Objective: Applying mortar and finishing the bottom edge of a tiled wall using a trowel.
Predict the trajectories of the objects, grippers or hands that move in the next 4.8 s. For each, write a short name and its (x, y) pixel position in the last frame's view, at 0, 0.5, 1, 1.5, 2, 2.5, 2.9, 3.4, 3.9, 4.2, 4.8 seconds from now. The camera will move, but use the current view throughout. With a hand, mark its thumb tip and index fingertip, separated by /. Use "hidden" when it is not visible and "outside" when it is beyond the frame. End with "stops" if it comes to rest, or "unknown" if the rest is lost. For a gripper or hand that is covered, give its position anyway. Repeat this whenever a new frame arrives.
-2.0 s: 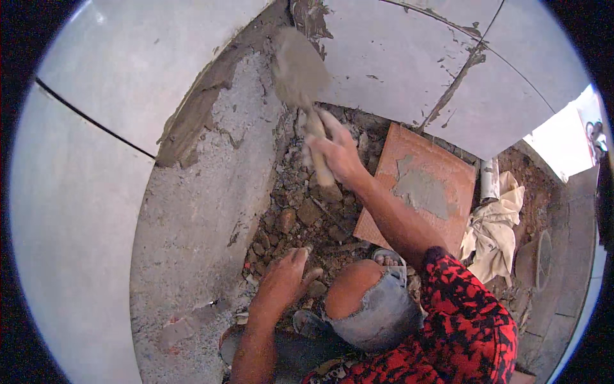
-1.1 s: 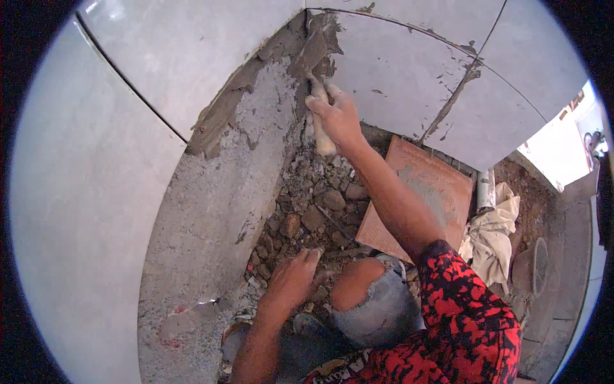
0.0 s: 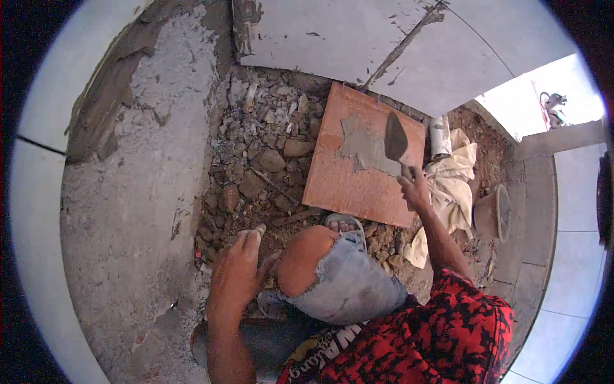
trowel with wooden handle: (399, 154) (394, 197) (288, 75) outside (249, 24) (207, 35) (262, 14) (257, 55) (256, 20) (254, 11) (251, 10)
left hand: (267, 257)/(259, 229) (266, 253)/(254, 231) (269, 249)/(252, 230) (275, 246)/(256, 222) (273, 249)/(257, 226) (271, 244)/(254, 225) stops
right hand: (399, 176)/(406, 170) (399, 221)/(403, 211) (297, 104)/(289, 97) outside (261, 60)/(264, 42) (229, 102)/(236, 62) (286, 55)/(283, 38) (283, 95)/(288, 66) (262, 39)/(274, 18) (257, 31)/(271, 5) (254, 30)/(267, 9)

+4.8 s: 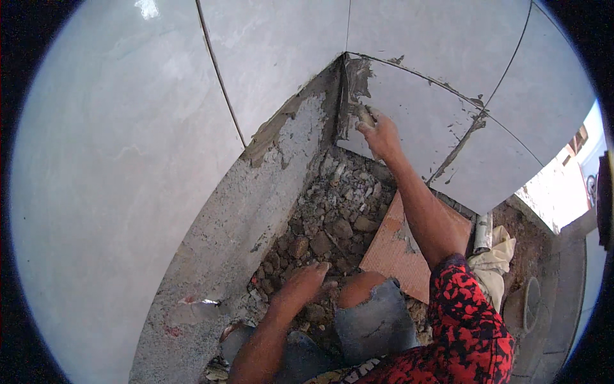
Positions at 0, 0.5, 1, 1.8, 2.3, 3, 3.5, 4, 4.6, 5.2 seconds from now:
trowel with wooden handle: (359, 109) (344, 122) (333, 147) (316, 185) (307, 212) (311, 230) (391, 206) (423, 228) (443, 256) (440, 276)
left hand: (331, 283)/(324, 265) (327, 281)/(326, 266) (333, 284)/(324, 267) (325, 277)/(325, 273) (335, 287)/(325, 275) (332, 291)/(326, 276) (322, 286)/(326, 277) (328, 290)/(322, 272) (312, 285)/(317, 273) (330, 283)/(322, 268)
right hand: (360, 126)/(369, 111) (353, 146)/(362, 126) (350, 181)/(357, 153) (348, 223)/(351, 187) (345, 247)/(345, 211) (349, 256)/(341, 223) (420, 248)/(402, 228) (432, 263)/(425, 250) (449, 287)/(452, 270) (435, 306)/(447, 296)

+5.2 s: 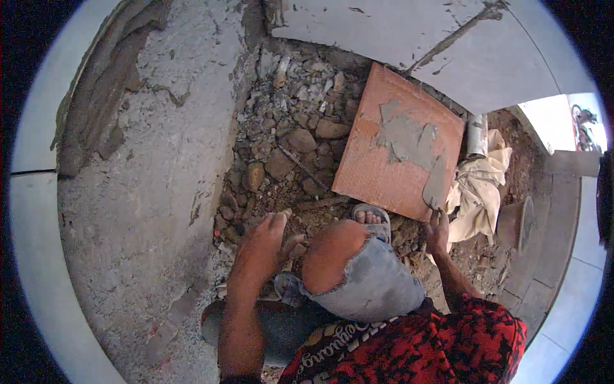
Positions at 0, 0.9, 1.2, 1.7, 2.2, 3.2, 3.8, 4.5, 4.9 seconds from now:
trowel with wooden handle: (435, 195) (435, 210) stops
left hand: (298, 236)/(283, 214) (401, 283)/(390, 273) (344, 326)/(331, 314) (244, 355)/(247, 352) outside outside (286, 370)/(282, 363) (405, 313)/(379, 301) (344, 359)/(325, 345)
right hand: (428, 221)/(439, 209) (344, 190)/(338, 179) (392, 254)/(390, 243) (442, 291)/(450, 285) (437, 297)/(439, 290) (505, 338)/(506, 329) (537, 301)/(538, 287) (519, 300)/(517, 291) (526, 322)/(524, 311)

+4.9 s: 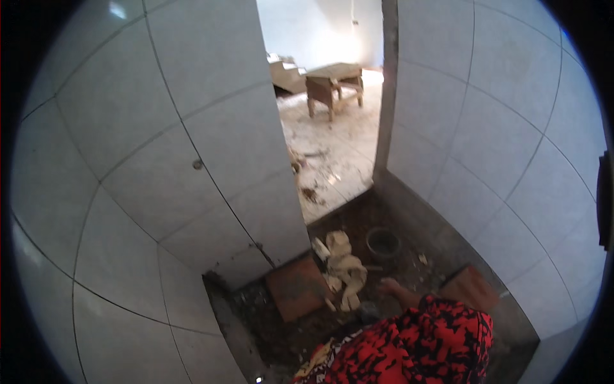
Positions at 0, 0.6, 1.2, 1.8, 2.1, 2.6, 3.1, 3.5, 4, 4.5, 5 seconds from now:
left hand: (288, 349)/(286, 351) (292, 376)/(289, 376) (306, 380)/(300, 381) (299, 379)/(294, 380) (291, 378)/(289, 380) outside outside (404, 365)/(408, 369) (414, 361)/(420, 363) (411, 358)/(416, 359) (406, 358)/(411, 358)
right hand: (375, 291)/(380, 285) (395, 307)/(396, 305) (395, 301)/(399, 300) (335, 268)/(336, 256) (265, 139)/(267, 115) (218, 37)/(215, 19) unknown

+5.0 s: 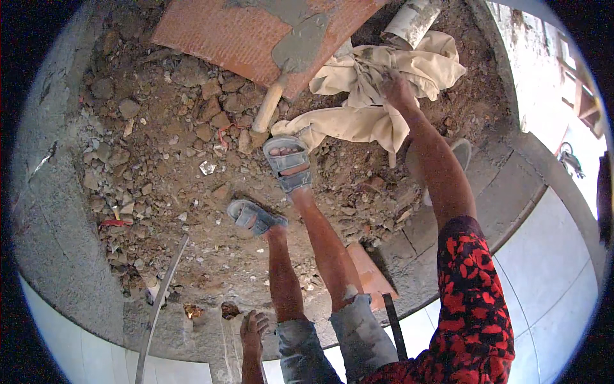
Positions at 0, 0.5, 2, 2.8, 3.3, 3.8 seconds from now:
cream cloth: (374, 88) (374, 88) (374, 88) (374, 88) (379, 83) (418, 92)
bunch of metal nails: hidden hidden (229, 173) (201, 143) (205, 149) (260, 107)
left hand: (252, 318)/(255, 312) (255, 257)/(259, 248) (218, 167)/(226, 161) (199, 134)/(196, 133) (198, 137)/(201, 135) (257, 93)/(259, 91)
right hand: (381, 81)/(381, 70) (350, 133)/(340, 125) (296, 184)/(290, 173) (350, 160)/(351, 146) (389, 100)/(387, 86) (389, 115)/(386, 104)

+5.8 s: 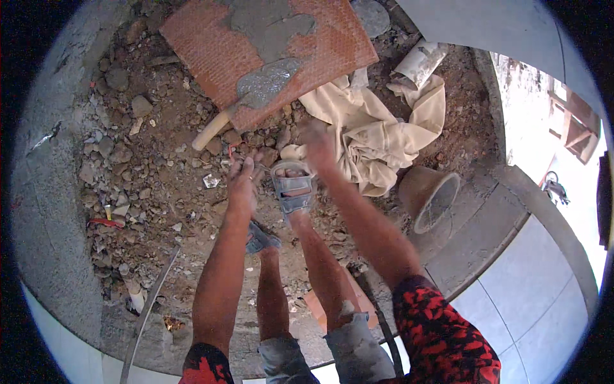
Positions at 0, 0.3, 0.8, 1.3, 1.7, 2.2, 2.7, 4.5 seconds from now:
cream cloth: (372, 136) (372, 136) (372, 136) (372, 136) (372, 136) (372, 136) (372, 136) (136, 192)
small round gray container: (369, 17) (369, 17) (366, 18) (377, 25) (412, 37) (133, 126) (157, 109) hidden
bunch of metal nails: (249, 171) (240, 168) (218, 160) (201, 175) (178, 176) (129, 207) hidden hidden
left hand: (250, 159)/(252, 156) (244, 207)/(245, 201) (218, 145)/(224, 134) (193, 169)/(201, 155) (168, 173)/(174, 161) (115, 208)/(115, 202) (153, 131)/(150, 123) (112, 197)/(108, 172)
right hand: (305, 135)/(305, 125) (380, 44)/(377, 41) (376, 36)/(372, 22) (393, 24)/(387, 23) (417, 29)/(429, 24) (153, 150)/(139, 153) (294, 157)/(289, 144) (89, 195)/(82, 183)

